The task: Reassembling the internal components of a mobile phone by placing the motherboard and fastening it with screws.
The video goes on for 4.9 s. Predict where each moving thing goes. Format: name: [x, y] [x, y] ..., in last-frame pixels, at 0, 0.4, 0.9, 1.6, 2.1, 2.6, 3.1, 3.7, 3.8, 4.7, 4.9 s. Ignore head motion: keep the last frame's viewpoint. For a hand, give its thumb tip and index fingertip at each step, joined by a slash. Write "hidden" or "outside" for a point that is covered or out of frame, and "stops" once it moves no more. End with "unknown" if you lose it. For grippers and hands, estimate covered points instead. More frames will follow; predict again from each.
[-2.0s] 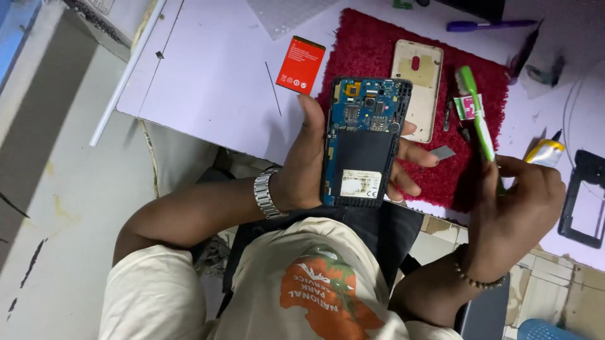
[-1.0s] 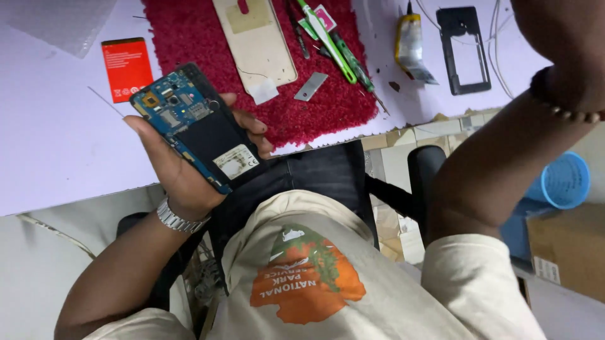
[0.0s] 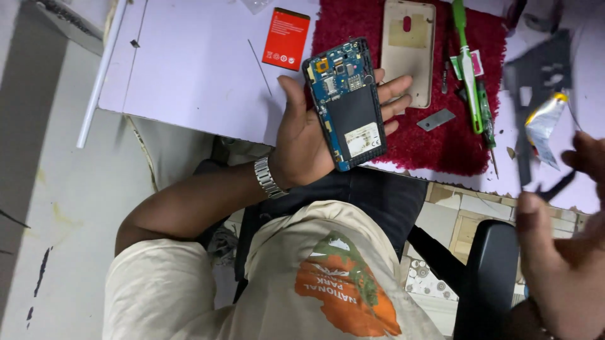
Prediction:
smartphone body with blue motherboard: [345, 104] [341, 106] [338, 108] [339, 105] [343, 107] [346, 110] [354, 131] [374, 183] [375, 185] [405, 184] [404, 182]
black plastic phone midframe: [543, 115] [449, 80] [460, 63] [356, 108] [346, 105] [347, 110] [354, 130] [374, 185] [375, 187] [405, 185] [404, 184]
left hand: [282, 82]/[390, 76] [278, 89]/[384, 72] [284, 87]/[377, 82] [298, 86]/[382, 88] [301, 88]/[382, 82] [342, 118]/[385, 87] [357, 138]/[400, 112] [362, 207]/[387, 181] [365, 208]/[366, 192] [372, 186]/[387, 159] [374, 184]/[386, 159]
right hand: [525, 194]/[581, 138] [438, 123]/[503, 96] [430, 138]/[476, 104] [351, 170]/[380, 139] [344, 165]/[373, 133] [334, 165]/[371, 132] [387, 176]/[397, 157] [393, 199]/[396, 161] [392, 196]/[395, 168] [415, 195]/[433, 183] [414, 193]/[430, 178]

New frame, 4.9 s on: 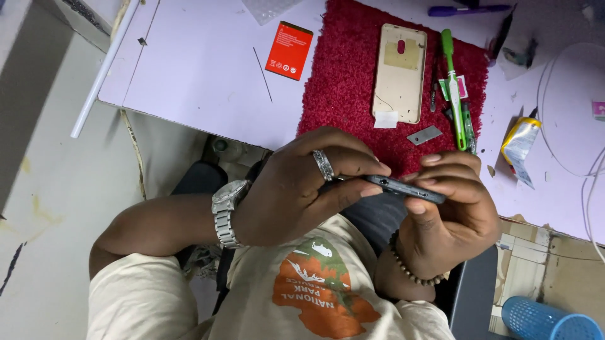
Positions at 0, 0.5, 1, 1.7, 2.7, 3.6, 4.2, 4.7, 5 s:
smartphone body with blue motherboard: [403, 190] [374, 183] [381, 153] [384, 144] [392, 137] [392, 155] [389, 158] [373, 156] [365, 133]
black plastic phone midframe: [403, 191] [374, 183] [383, 152] [384, 142] [392, 135] [392, 153] [389, 157] [373, 155] [365, 131]
left hand: [375, 189]/[387, 166] [382, 164]/[402, 177] [354, 131]/[369, 127] [348, 125]/[364, 126] [352, 123]/[376, 111] [350, 140]/[364, 137] [375, 168]/[393, 149] [362, 168]/[368, 160] [321, 108]/[330, 96]
right hand: [412, 200]/[425, 188] [397, 128]/[381, 114] [444, 252]/[445, 152] [395, 178]/[410, 159] [415, 173]/[426, 168] [403, 176]/[435, 156] [400, 168]/[404, 159] [372, 177]/[390, 165] [382, 154]/[399, 149]

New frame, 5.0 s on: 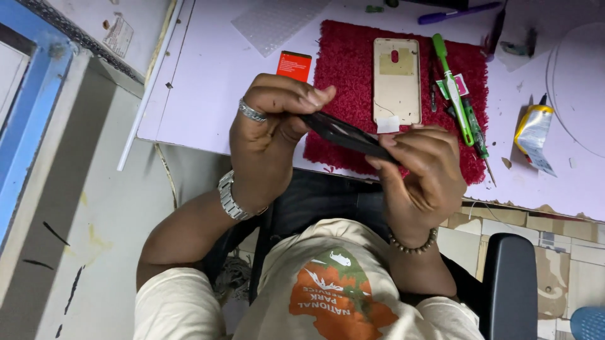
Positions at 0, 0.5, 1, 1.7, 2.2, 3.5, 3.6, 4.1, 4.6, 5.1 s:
smartphone body with blue motherboard: [348, 135] [362, 130] [360, 131] [369, 110] [378, 137] [329, 134] [329, 135] [334, 141] stops
green and white toothbrush: [453, 90] [453, 90] [453, 90] [453, 90] [453, 90] [453, 90] [453, 90] [450, 89] [491, 67] [487, 52]
black plastic phone midframe: [348, 133] [362, 129] [360, 131] [369, 110] [378, 137] [329, 134] [329, 135] [334, 141] stops
pink and green wipe packet: [453, 87] [453, 87] [453, 87] [453, 87] [453, 87] [453, 87] [453, 87] [441, 84] [478, 52] [427, 81]
left hand: [301, 117]/[308, 107] [355, 151]/[361, 134] [341, 130]/[343, 137] [333, 114]/[329, 106] [355, 172]/[362, 157] [329, 114]/[362, 110] [331, 114]/[358, 108] [290, 98]/[369, 96] [298, 96]/[374, 107] [310, 97]/[351, 89]
right hand: [372, 153]/[387, 147] [375, 154]/[373, 149] [399, 150]/[406, 144] [374, 166]/[434, 99] [387, 176]/[390, 126] [400, 121]/[414, 82] [439, 92]/[451, 59] [438, 97]/[446, 73] [484, 57]/[481, 45] [470, 69]/[480, 64]

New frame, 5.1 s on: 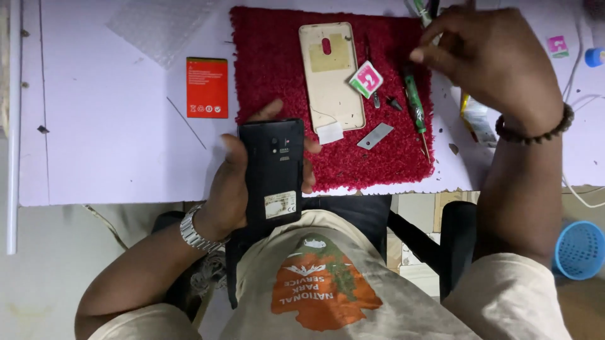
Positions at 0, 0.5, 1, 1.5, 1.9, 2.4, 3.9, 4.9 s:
green and black screwdriver: [416, 107] [455, 56] [379, 42] [381, 39] [381, 37] [406, 35] [282, 151] [275, 128]
left hand: [227, 142]/[283, 102] [266, 148]/[297, 108] [243, 150]/[299, 108] [216, 137]/[303, 117] [218, 139]/[300, 117] [223, 139]/[300, 102] [219, 135]/[299, 108] [285, 163]/[295, 139]
right hand: [413, 54]/[423, 45] outside/[477, 23] [382, 22]/outside [375, 31]/outside [372, 36]/outside [404, 36]/[436, 12] [337, 160]/[305, 141] [269, 140]/[299, 107]

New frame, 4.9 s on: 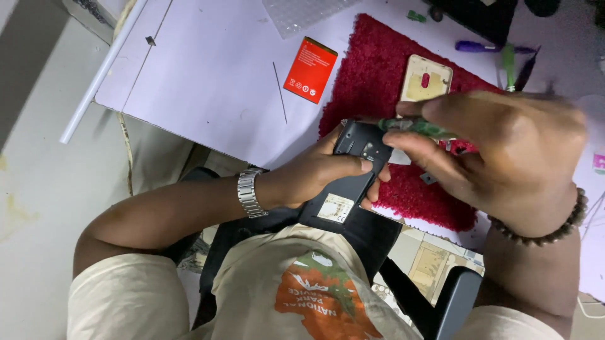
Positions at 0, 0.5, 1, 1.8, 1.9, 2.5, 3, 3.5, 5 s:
smartphone body with blue motherboard: [347, 177] [348, 175] [348, 176] [348, 177] [347, 176] [349, 176] [350, 175] [350, 173] [337, 118]
black plastic phone midframe: [347, 177] [348, 175] [348, 176] [348, 177] [347, 176] [349, 176] [350, 175] [350, 173] [337, 118]
green and black screwdriver: [416, 127] [399, 134] [421, 117] [402, 131] [406, 123] [405, 128] [418, 123] [534, 123] [473, 153]
left hand: [369, 165]/[382, 148] [374, 163]/[385, 171] [373, 162]/[386, 157] [375, 165]/[392, 165] [371, 160]/[380, 151] [376, 165]/[385, 160] [377, 163]/[387, 166] [372, 162]/[395, 129] [352, 122]/[339, 80]
right hand: [383, 138]/[420, 120] [372, 156]/[419, 145] [391, 140]/[441, 86] [357, 139]/[438, 159] [375, 143]/[393, 99] [392, 140]/[397, 103] [390, 129]/[428, 105] [475, 111]/[514, 88] [424, 155]/[527, 151]

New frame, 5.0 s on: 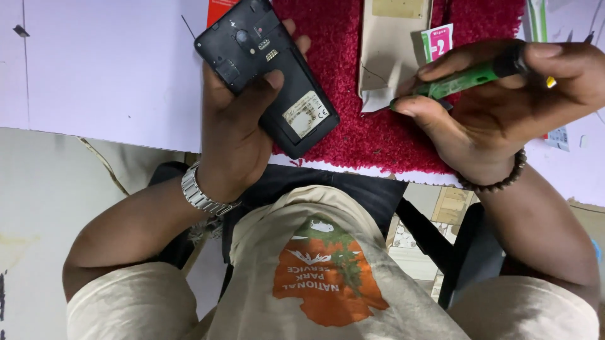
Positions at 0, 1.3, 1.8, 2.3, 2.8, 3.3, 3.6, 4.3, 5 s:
green and black screwdriver: [458, 82] [457, 87] [464, 88] [464, 92] [453, 73] [435, 62] [436, 64] [419, 137] [401, 111]
right hand: [398, 96]/[534, 65] [405, 101]/[541, 62] [411, 97]/[543, 67] [402, 99]/[532, 69] [404, 83]/[491, 63] [398, 76]/[501, 20] [398, 76]/[504, 24] [416, 166]/[414, 111] [362, 124]/[366, 111]

